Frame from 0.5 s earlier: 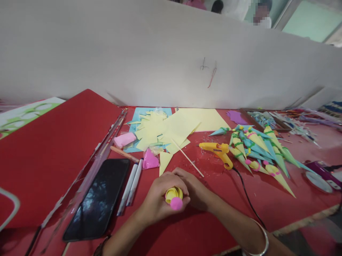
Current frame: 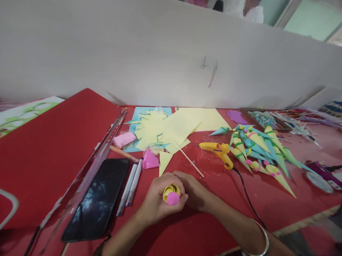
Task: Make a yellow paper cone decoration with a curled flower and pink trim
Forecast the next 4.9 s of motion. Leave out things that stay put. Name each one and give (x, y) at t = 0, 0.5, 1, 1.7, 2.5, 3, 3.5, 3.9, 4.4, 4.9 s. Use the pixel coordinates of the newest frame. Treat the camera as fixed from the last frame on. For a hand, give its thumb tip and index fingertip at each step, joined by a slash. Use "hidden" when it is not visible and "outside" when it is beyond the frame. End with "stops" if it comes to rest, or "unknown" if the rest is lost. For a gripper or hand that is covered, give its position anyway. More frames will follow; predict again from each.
yellow paper cone with curled flower and pink trim: (172, 195) (173, 193) (161, 181) (160, 171) (156, 176) (157, 176) (159, 177) (157, 177) (157, 178) (158, 175)
left hand: (185, 194)/(183, 199) (185, 201)/(185, 194) (180, 183)/(173, 179) (176, 175)/(170, 165) (170, 174)/(167, 177) (168, 179)/(171, 168) (158, 173)/(169, 171) (162, 172)/(167, 166) (163, 170)/(165, 172) (151, 164)/(165, 151)

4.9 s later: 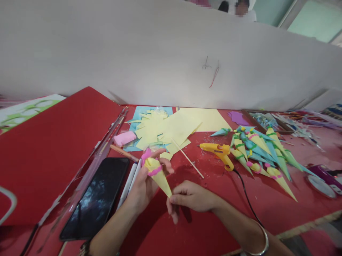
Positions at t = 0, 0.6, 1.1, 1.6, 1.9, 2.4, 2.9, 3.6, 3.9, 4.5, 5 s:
left hand: (151, 164)/(165, 151) (161, 165)/(159, 163) (162, 163)/(160, 160) (147, 163)/(156, 153) (157, 163)/(159, 157) (151, 161)/(159, 155) (155, 159)/(159, 151) (162, 163)/(161, 155) (161, 163)/(160, 154) (160, 162)/(159, 154) (162, 163)/(159, 149)
right hand: (168, 199)/(170, 217) (166, 201)/(171, 208) (167, 199)/(169, 207) (168, 196)/(169, 209) (167, 197)/(169, 211) (167, 198)/(165, 208) (168, 186)/(170, 198) (167, 189)/(172, 206) (168, 188)/(167, 205) (168, 191)/(164, 207) (165, 194)/(167, 208)

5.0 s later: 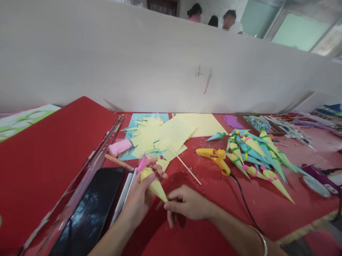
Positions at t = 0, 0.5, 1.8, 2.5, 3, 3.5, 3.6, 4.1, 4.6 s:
yellow paper cone with curled flower and pink trim: (154, 183) (157, 174) (185, 187) (242, 142) (239, 141) stops
yellow paper sheet: (177, 133) (177, 133) (177, 133) (177, 133) (177, 133) (177, 133) (177, 133) (171, 133) (168, 132)
left hand: (158, 173)/(155, 158) (133, 163)/(147, 156) (153, 178)/(161, 182) (175, 202)/(178, 203) (175, 198)/(177, 203) (175, 198)/(177, 204) (176, 199)/(177, 205) (176, 201)/(175, 208) (176, 202)/(175, 209)
right hand: (162, 205)/(165, 219) (164, 196)/(154, 208) (196, 212)/(182, 235) (245, 156)/(242, 161) (244, 157)/(246, 163) (246, 150)/(247, 151) (230, 143)/(227, 144) (185, 140)/(176, 137) (180, 135)/(179, 137)

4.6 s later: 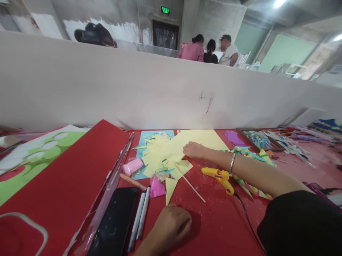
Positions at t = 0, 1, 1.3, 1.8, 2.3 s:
yellow paper sheet: (177, 150) (188, 180) (180, 195) (172, 206) (183, 231)
left hand: (188, 220)/(187, 227) (158, 201)/(169, 185) (161, 196)/(164, 193) (170, 198)/(170, 204) (176, 216)/(178, 220)
right hand: (187, 152)/(186, 154) (209, 189)/(208, 191) (206, 198)/(203, 186) (173, 251)/(164, 247) (188, 220)/(183, 211)

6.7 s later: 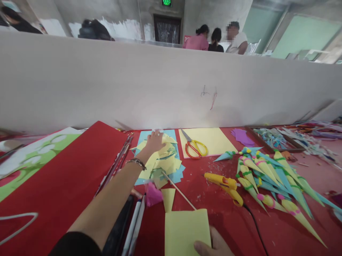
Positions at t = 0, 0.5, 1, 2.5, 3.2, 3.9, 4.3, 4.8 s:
yellow paper sheet: hidden (188, 241) (189, 248) (185, 240) (184, 246) outside outside outside
left hand: (167, 143)/(167, 138) (177, 184)/(182, 165) (173, 170)/(180, 164) (183, 234)/(190, 221) (183, 237)/(189, 220) (182, 238)/(189, 225) (181, 231)/(189, 226) (183, 236)/(192, 232)

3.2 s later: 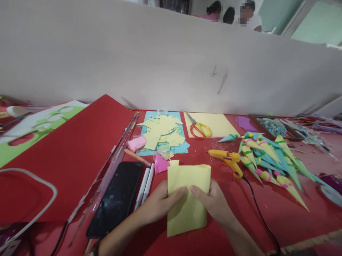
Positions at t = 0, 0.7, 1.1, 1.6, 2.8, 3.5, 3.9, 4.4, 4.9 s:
yellow paper sheet: (188, 198) (186, 208) (187, 209) (193, 210) (187, 204) (184, 197) (183, 195) (180, 192) (179, 204)
left hand: (189, 189)/(193, 181) (187, 191)/(192, 186) (186, 187)/(191, 187) (189, 189)/(195, 190) (189, 192)/(193, 193) (184, 184)/(187, 178) (185, 191)/(188, 184) (181, 192)/(186, 184) (170, 186)/(172, 172)
right hand: (189, 186)/(188, 184) (197, 178)/(192, 177) (197, 177)/(192, 175) (201, 175)/(199, 184) (206, 173)/(210, 190) (202, 176)/(201, 196) (199, 178)/(200, 198) (196, 180)/(199, 200) (191, 190)/(202, 211)

